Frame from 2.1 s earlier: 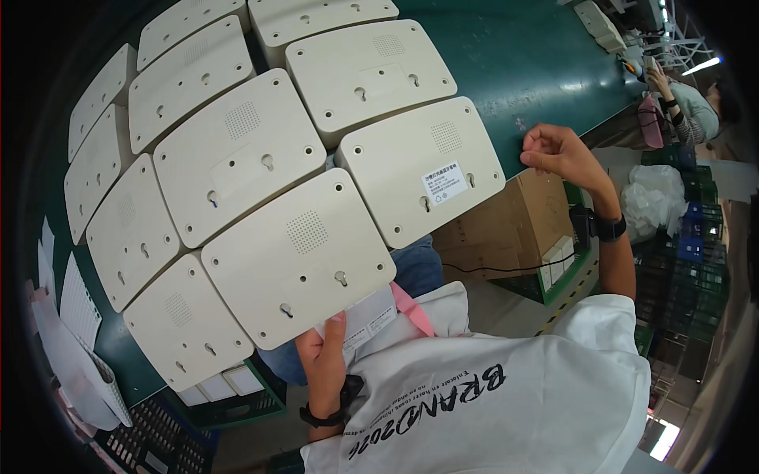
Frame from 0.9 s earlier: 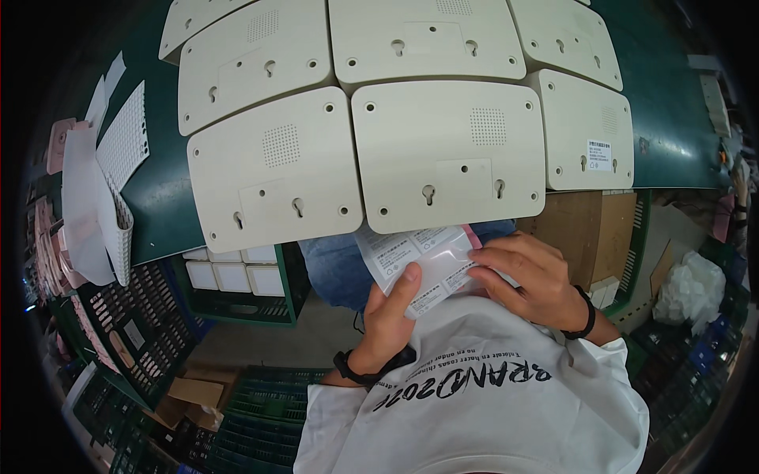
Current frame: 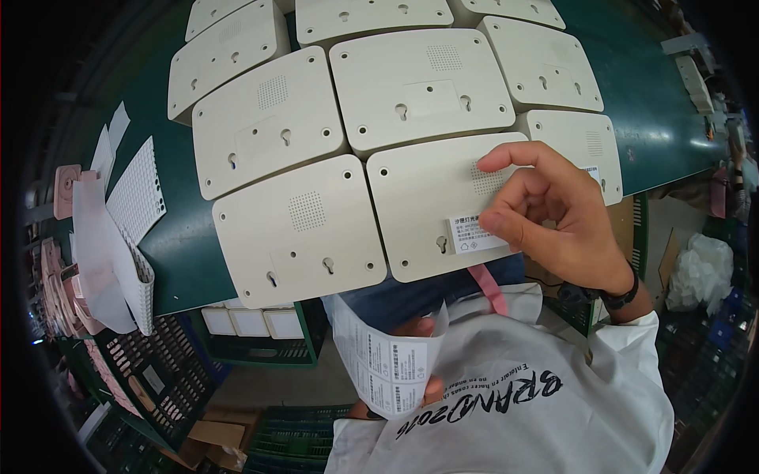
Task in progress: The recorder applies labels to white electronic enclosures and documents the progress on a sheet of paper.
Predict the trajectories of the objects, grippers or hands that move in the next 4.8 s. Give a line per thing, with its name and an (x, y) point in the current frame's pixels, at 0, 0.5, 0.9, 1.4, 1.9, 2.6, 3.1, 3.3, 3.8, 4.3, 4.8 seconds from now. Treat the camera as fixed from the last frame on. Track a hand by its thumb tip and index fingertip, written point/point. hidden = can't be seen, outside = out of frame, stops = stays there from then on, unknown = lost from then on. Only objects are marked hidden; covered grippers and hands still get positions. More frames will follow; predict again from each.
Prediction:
label backing sheet: (385, 361) (401, 339) (398, 335) (398, 335) (392, 333) (370, 321) (368, 312) (353, 316) (285, 370) (313, 354) (315, 352)
white printed label: hidden hidden hidden hidden hidden (414, 365) (388, 356) (377, 347) (324, 284) (327, 261) (325, 266)
left hand: (437, 357)/(415, 307) (434, 342)/(407, 284) (434, 347)/(409, 285) (432, 351)/(410, 290) (427, 354)/(408, 287) (388, 344)/(394, 317) (371, 336)/(374, 309) (363, 336)/(361, 307) (309, 387)/(286, 342) (379, 385)/(344, 329) (365, 393)/(337, 331)
right hand: (490, 228)/(484, 172) (485, 224)/(482, 172) (486, 226)/(482, 178) (485, 227)/(483, 185) (480, 219)/(475, 181) (441, 353)/(420, 343) (426, 345)/(392, 334) (417, 346)/(386, 334) (352, 292)/(342, 270) (350, 256)/(343, 218) (352, 260)/(343, 228)

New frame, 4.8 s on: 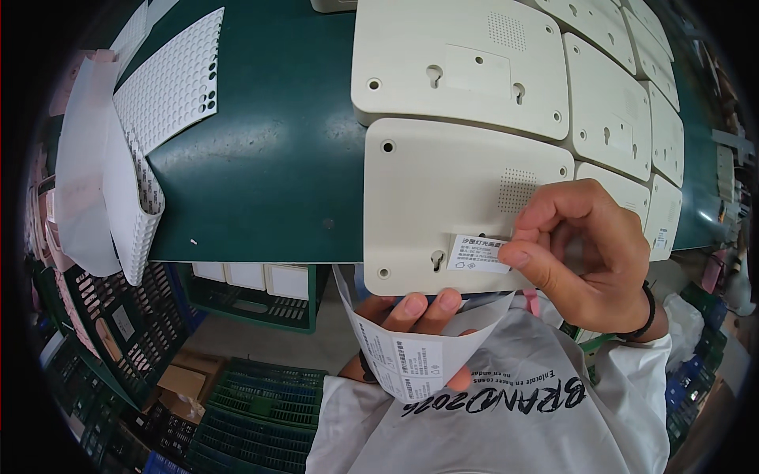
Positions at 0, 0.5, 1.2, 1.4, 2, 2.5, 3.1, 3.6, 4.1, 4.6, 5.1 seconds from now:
white printed label: (479, 254) (478, 250) (480, 254) (501, 248) (481, 253) (479, 250) stops
left hand: (455, 393)/(474, 330) (455, 393)/(470, 316) (457, 387)/(458, 298) (457, 390)/(460, 298) (457, 392)/(465, 305) (466, 385)/(458, 290) (455, 389)/(458, 300) (456, 389)/(457, 300) (463, 395)/(453, 288) (461, 378)/(453, 283) (459, 375)/(455, 293)
right hand: (512, 255)/(530, 222) (508, 255)/(526, 226) (514, 254)/(531, 231) (521, 252)/(537, 225) (513, 248)/(525, 228) (514, 250)/(527, 232) (510, 250)/(522, 234) (510, 254)/(527, 236) (513, 254)/(535, 232) (509, 238)/(529, 222) (503, 233)/(523, 216)

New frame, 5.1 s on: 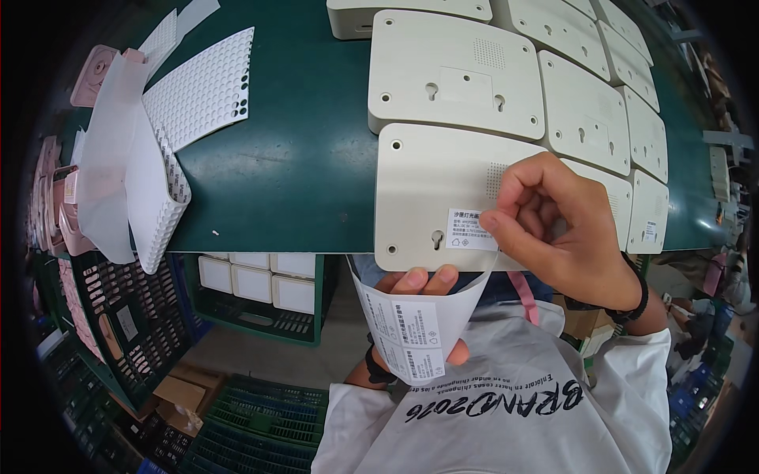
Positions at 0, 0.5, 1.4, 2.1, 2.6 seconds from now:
label backing sheet: (415, 320) (411, 319) (325, 274) (491, 257) (469, 244)
brown cardboard sheet: hidden hidden (639, 292) (576, 270) (583, 278)
left hand: (461, 362)/(454, 279) (467, 356)/(448, 275) (327, 301)/(294, 260) (518, 258)/(497, 226) (479, 259)/(457, 230)
right hand: (494, 224)/(510, 207) (501, 213)/(515, 186) (455, 317)/(473, 279) (597, 269)/(599, 277) (556, 280)/(574, 284)

